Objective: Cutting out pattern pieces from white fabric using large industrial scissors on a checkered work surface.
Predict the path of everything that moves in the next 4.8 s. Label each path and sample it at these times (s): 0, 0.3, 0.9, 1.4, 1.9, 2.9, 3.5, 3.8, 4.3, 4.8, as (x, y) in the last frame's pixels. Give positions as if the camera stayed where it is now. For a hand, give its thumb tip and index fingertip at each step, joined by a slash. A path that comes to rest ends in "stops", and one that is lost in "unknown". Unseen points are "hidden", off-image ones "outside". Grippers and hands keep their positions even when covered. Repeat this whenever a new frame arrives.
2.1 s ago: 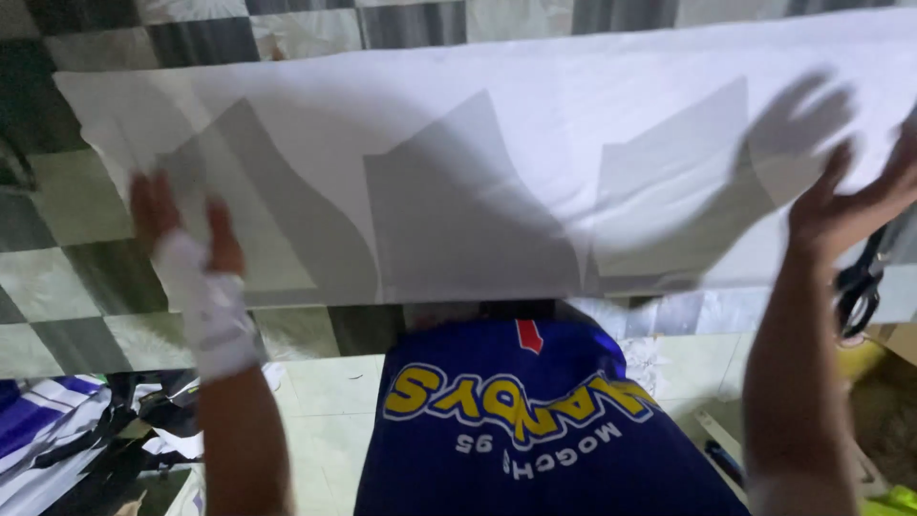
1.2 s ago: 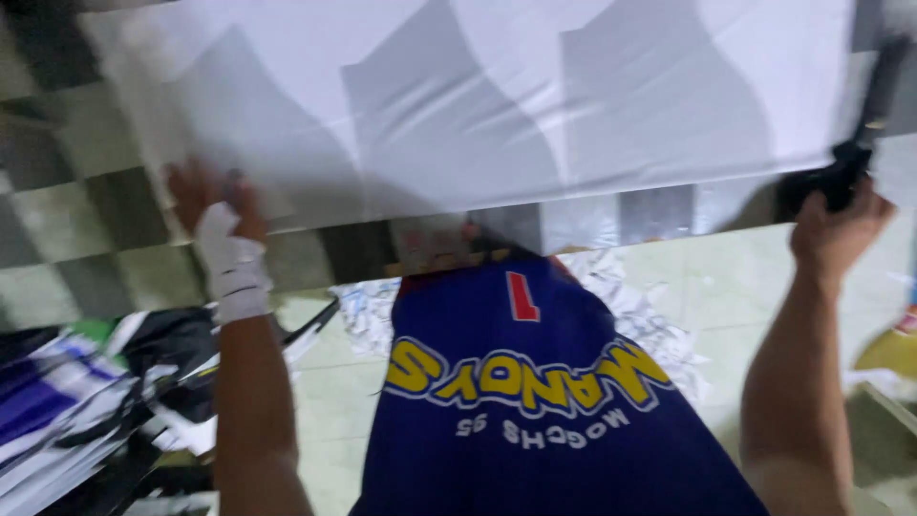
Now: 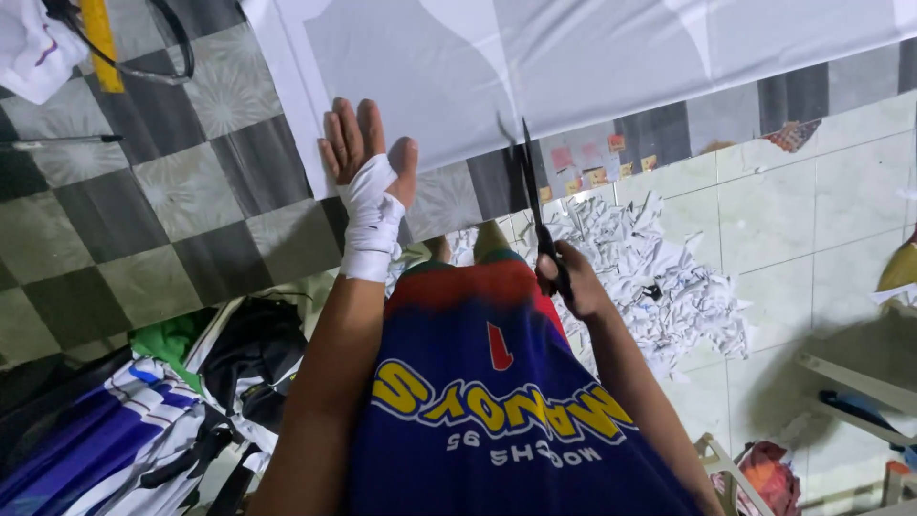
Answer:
large black scissors: (540, 226) (538, 214) (533, 194) (532, 170) (526, 149) (507, 77) (498, 36) (489, 11) (492, 9) (698, 187)
right hand: (536, 256)/(537, 263) (532, 241)/(536, 251) (525, 230)/(535, 241) (522, 208)/(535, 225) (519, 181)/(537, 209) (493, 108)/(515, 135) (489, 47)/(501, 96) (480, 23)/(495, 77) (480, 21)/(500, 73) (700, 221)/(692, 251)

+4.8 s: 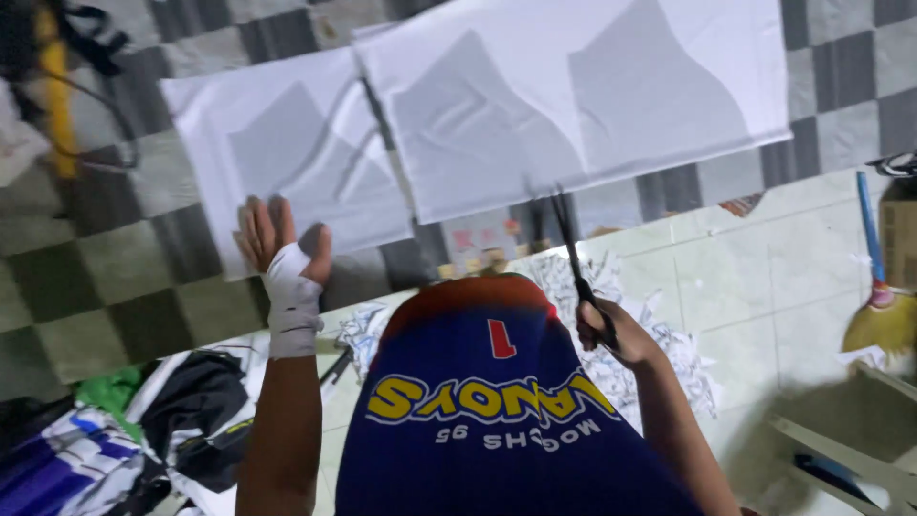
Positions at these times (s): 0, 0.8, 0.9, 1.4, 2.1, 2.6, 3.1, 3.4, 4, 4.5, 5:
large black scissors: (576, 269) (627, 238) (626, 236) (616, 216) (602, 176) (599, 151) (587, 127) (579, 112) (573, 66) (573, 51) (827, 85)
white fabric panel with gray pattern: (473, 107) (473, 107) (473, 107) (473, 107) (473, 107) (473, 107) (473, 107) (473, 107) (473, 107) (473, 107) (451, 120)
left hand: (329, 232)/(283, 200) (519, 206)/(499, 174) (518, 207)/(498, 175) (513, 202)/(494, 172) (516, 202)/(499, 172) (514, 201)/(498, 173) (516, 201)/(496, 174) (514, 203)/(494, 173) (503, 219)/(492, 185) (499, 213)/(492, 184) (586, 173)/(571, 177)
right hand: (575, 301)/(576, 327) (610, 259)/(613, 286) (607, 263)/(617, 287) (600, 247)/(613, 269) (587, 211)/(600, 239) (587, 176)/(592, 210) (575, 154)/(589, 182) (566, 138)/(581, 166) (566, 83)/(576, 119) (563, 66)/(579, 103) (807, 120)/(803, 129)

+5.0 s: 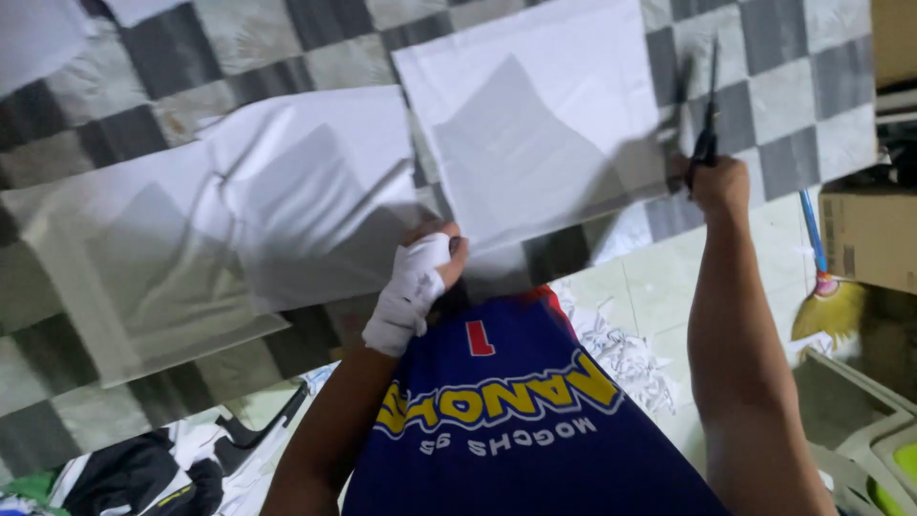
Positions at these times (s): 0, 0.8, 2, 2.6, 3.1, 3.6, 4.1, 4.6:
large black scissors: (708, 132) (776, 100) stops
left hand: (468, 242)/(455, 245) (470, 231)/(467, 242) (476, 243)/(464, 243) (476, 243)/(469, 245) (401, 130)/(411, 126) (402, 70)/(405, 72) stops
right hand: (692, 167)/(691, 174) (653, 179)/(659, 175) (656, 196)/(660, 191) (648, 193)/(660, 189) (658, 126)/(661, 126) (635, 4)/outside (639, 5)/(628, 4) (635, 10)/(623, 8)

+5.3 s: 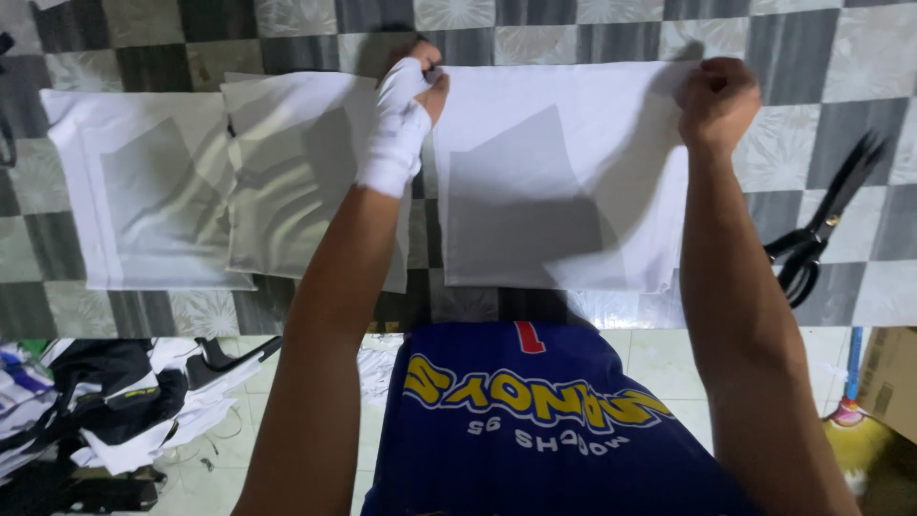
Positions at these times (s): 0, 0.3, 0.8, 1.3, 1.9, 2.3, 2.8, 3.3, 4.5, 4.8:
large black scissors: (821, 226) (817, 218) (797, 232) (690, 365) (612, 349) (611, 341) (610, 337) (619, 339) (628, 323) (633, 325)
left hand: (442, 78)/(440, 63) (479, 252)/(471, 243) (570, 324)/(588, 294) (600, 337)/(614, 303) (576, 329)/(588, 295) (576, 329)/(585, 294) (576, 329)/(581, 292) stops
right hand: (705, 79)/(701, 69) (776, 224)/(797, 215) (749, 277)/(795, 271) (682, 407)/(656, 410) (606, 394)/(599, 392) (602, 385)/(598, 381) (599, 378)/(598, 378) (610, 383)/(612, 386) (628, 371)/(632, 375) (632, 374)/(640, 378)

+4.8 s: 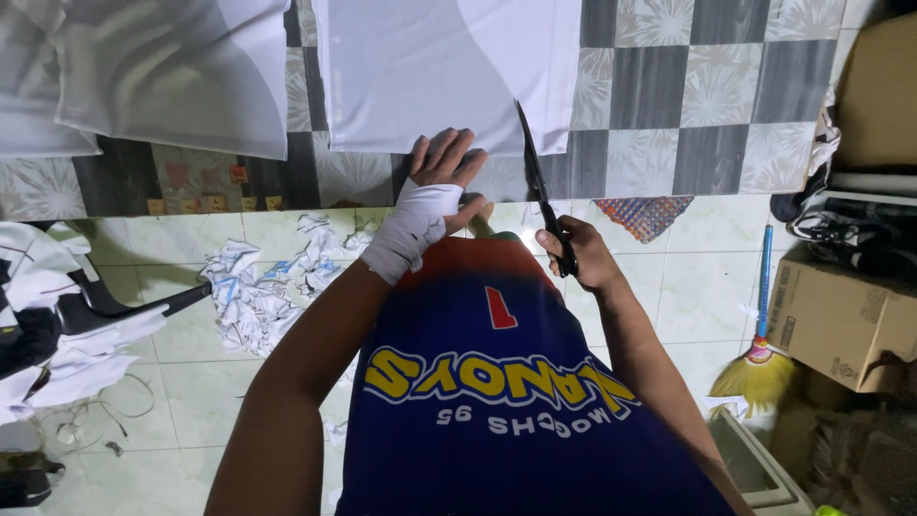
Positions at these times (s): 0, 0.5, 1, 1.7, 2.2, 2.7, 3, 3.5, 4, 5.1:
large black scissors: (542, 198) (542, 184) (543, 177) (547, 162) (547, 143) (547, 134) (543, 122) (533, 115) (518, 115) (482, 95)
left hand: (484, 202)/(485, 152) (485, 203)/(486, 154) (489, 202)/(489, 155) (493, 198)/(492, 157) (492, 200)/(492, 159) (490, 200)/(493, 156) (490, 198)/(492, 154) (489, 201)/(492, 154) (473, 212)/(479, 168) (389, 198)/(388, 155)
right hand: (535, 230)/(546, 242) (541, 216)/(552, 230) (542, 212)/(553, 222) (551, 199)/(567, 211) (554, 180)/(573, 194) (552, 171)/(574, 177) (544, 162)/(568, 173) (529, 158)/(554, 170) (510, 151)/(526, 163) (469, 131)/(491, 153)

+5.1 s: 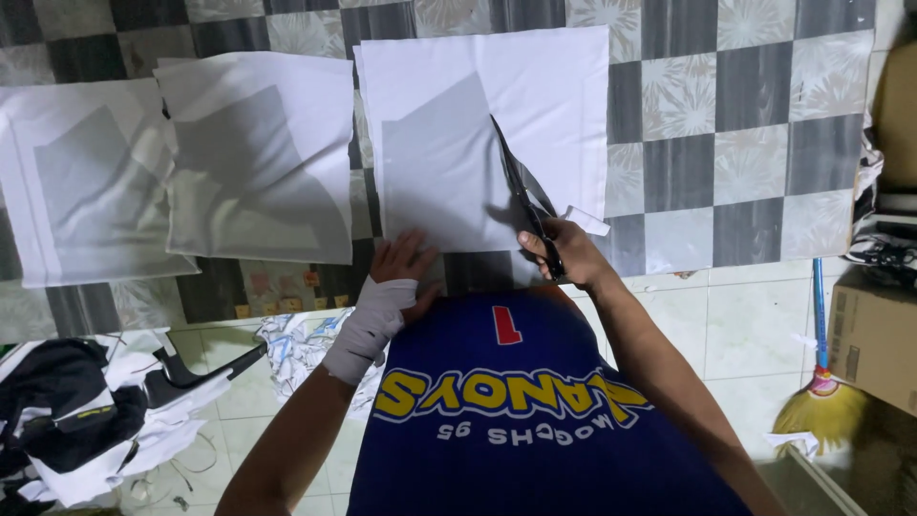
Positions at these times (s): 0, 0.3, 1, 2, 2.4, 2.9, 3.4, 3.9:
large black scissors: (523, 199) (517, 189) (509, 166) (496, 140) (495, 124) (499, 141) (420, 332) (376, 317)
white fabric panel with gray pattern: (487, 140) (487, 140) (487, 140) (487, 140) (487, 140) (487, 140) (493, 158) (488, 168)
left hand: (440, 284)/(438, 248) (439, 282)/(437, 249) (435, 281)/(434, 248) (435, 280)/(430, 250) (433, 280)/(429, 249) (384, 239)/(378, 241) (377, 258)/(377, 247) (379, 251)/(373, 245)
right hand: (513, 233)/(534, 247) (509, 223)/(528, 240) (494, 197)/(518, 219) (482, 164)/(505, 188) (483, 147)/(505, 166) (491, 162)/(501, 195) (408, 366)/(417, 376) (353, 334)/(371, 350)

